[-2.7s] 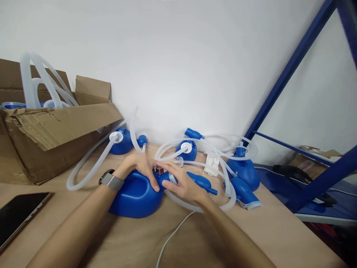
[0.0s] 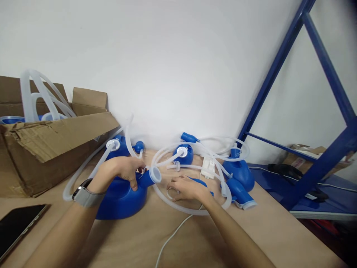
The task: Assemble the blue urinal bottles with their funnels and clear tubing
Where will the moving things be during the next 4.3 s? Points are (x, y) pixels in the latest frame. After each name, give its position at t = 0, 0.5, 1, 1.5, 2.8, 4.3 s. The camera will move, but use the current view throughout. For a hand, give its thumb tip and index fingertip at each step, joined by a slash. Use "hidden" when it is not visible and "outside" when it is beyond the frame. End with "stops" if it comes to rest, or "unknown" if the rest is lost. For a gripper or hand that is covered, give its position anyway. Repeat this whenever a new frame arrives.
blue funnel cup with handle: (200, 184) (200, 184) (194, 186) (188, 167) (178, 177) (164, 158)
translucent white rim ring: (173, 192) (178, 158) (175, 159) (175, 162) (163, 172) (152, 145)
left hand: (133, 191)/(144, 175) (178, 171)/(179, 152) (174, 167)/(180, 152) (177, 165)/(184, 153) (168, 139)/(186, 144) (165, 146)/(157, 139)
right hand: (173, 199)/(166, 192) (180, 159)/(178, 145) (189, 193)/(182, 162) (185, 175)/(178, 154) (170, 180)/(168, 159) (179, 175)/(180, 163)

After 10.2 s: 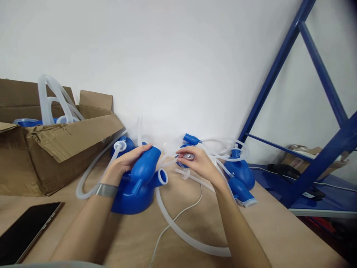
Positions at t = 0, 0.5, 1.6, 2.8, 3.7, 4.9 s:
blue funnel cup with handle: (145, 167) (167, 176) (178, 169) (182, 151) (189, 152) (199, 148)
translucent white rim ring: (156, 148) (172, 153) (181, 142) (183, 132) (180, 141) (194, 136)
translucent round funnel lid: (183, 156) (176, 150) (181, 139) (183, 129) (180, 140) (193, 133)
left hand: (155, 144)/(155, 152) (181, 158)/(173, 132) (179, 137)/(174, 133) (194, 166)/(180, 124) (182, 141)/(175, 156) (180, 146)/(176, 141)
right hand: (177, 158)/(176, 153) (197, 151)/(183, 145) (177, 183)/(179, 138) unknown

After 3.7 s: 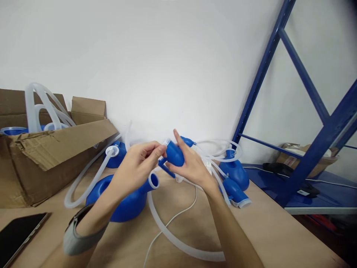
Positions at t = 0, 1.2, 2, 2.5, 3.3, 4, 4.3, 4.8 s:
blue funnel cup with handle: (175, 154) (184, 150) (177, 158) (175, 159) (180, 158) (183, 161) stops
translucent white rim ring: (168, 144) (179, 138) (174, 144) (173, 143) (179, 145) (182, 148) (183, 149) (184, 150)
translucent round funnel lid: (167, 142) (178, 135) (175, 141) (173, 140) (179, 142) (182, 144) (184, 144) (184, 147)
left hand: (165, 143)/(161, 159) (164, 148)/(163, 143) (173, 152)/(158, 152) (167, 151)/(154, 152) (172, 156)/(161, 156) (171, 157)/(161, 156) (170, 157)/(157, 161) (172, 160)/(160, 175)
right hand: (167, 162)/(174, 129) (175, 154)/(184, 125) (160, 165)/(178, 130) (164, 163)/(177, 129) (169, 161)/(181, 128) (168, 166)/(186, 126) unknown

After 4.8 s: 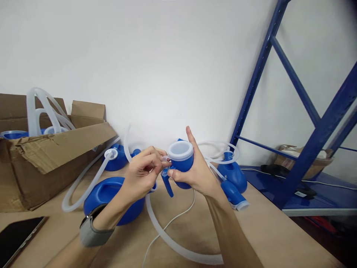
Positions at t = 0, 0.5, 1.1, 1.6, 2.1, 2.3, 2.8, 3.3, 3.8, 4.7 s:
blue funnel cup with handle: hidden (200, 155) hidden (181, 158) (167, 161) hidden hidden (179, 162) (172, 185) (171, 198)
translucent white rim ring: (181, 153) (195, 150) (187, 152) (184, 158) (184, 159) (177, 153) (152, 130) (166, 177) (173, 199) (173, 205)
translucent round funnel lid: (180, 150) (195, 147) (187, 149) (184, 157) (185, 159) (178, 151) (152, 128) (166, 176) (173, 200) (173, 206)
left hand: (169, 162)/(157, 177) (175, 161)/(170, 158) (172, 159)/(168, 156) (171, 157)/(166, 159) (170, 160)/(163, 160) (172, 171)/(170, 153) (156, 143)/(152, 148) (153, 172)/(153, 159) (136, 198)/(142, 181) (136, 198)/(142, 181)
right hand: (168, 173)/(188, 129) (176, 159)/(202, 120) (171, 157)/(185, 140) (171, 159)/(185, 143) (171, 162)/(187, 142) (167, 161)/(181, 134) (169, 161)/(173, 137) (181, 159)/(187, 152) (166, 173)/(168, 171) (179, 180)/(176, 169)

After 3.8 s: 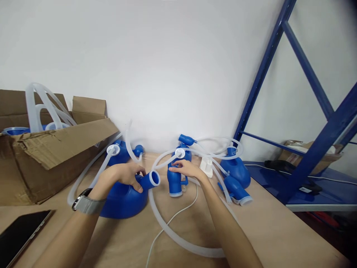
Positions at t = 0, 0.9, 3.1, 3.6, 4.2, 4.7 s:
blue funnel cup with handle: (175, 181) (174, 195) stops
clear tubing with connector cap: (189, 246) (189, 245) (202, 239) (204, 236) stops
right hand: (169, 169)/(171, 166) (182, 175)/(179, 164) (157, 189)/(158, 168) (147, 186)/(164, 171) (151, 183)/(160, 165) (152, 182)/(152, 162)

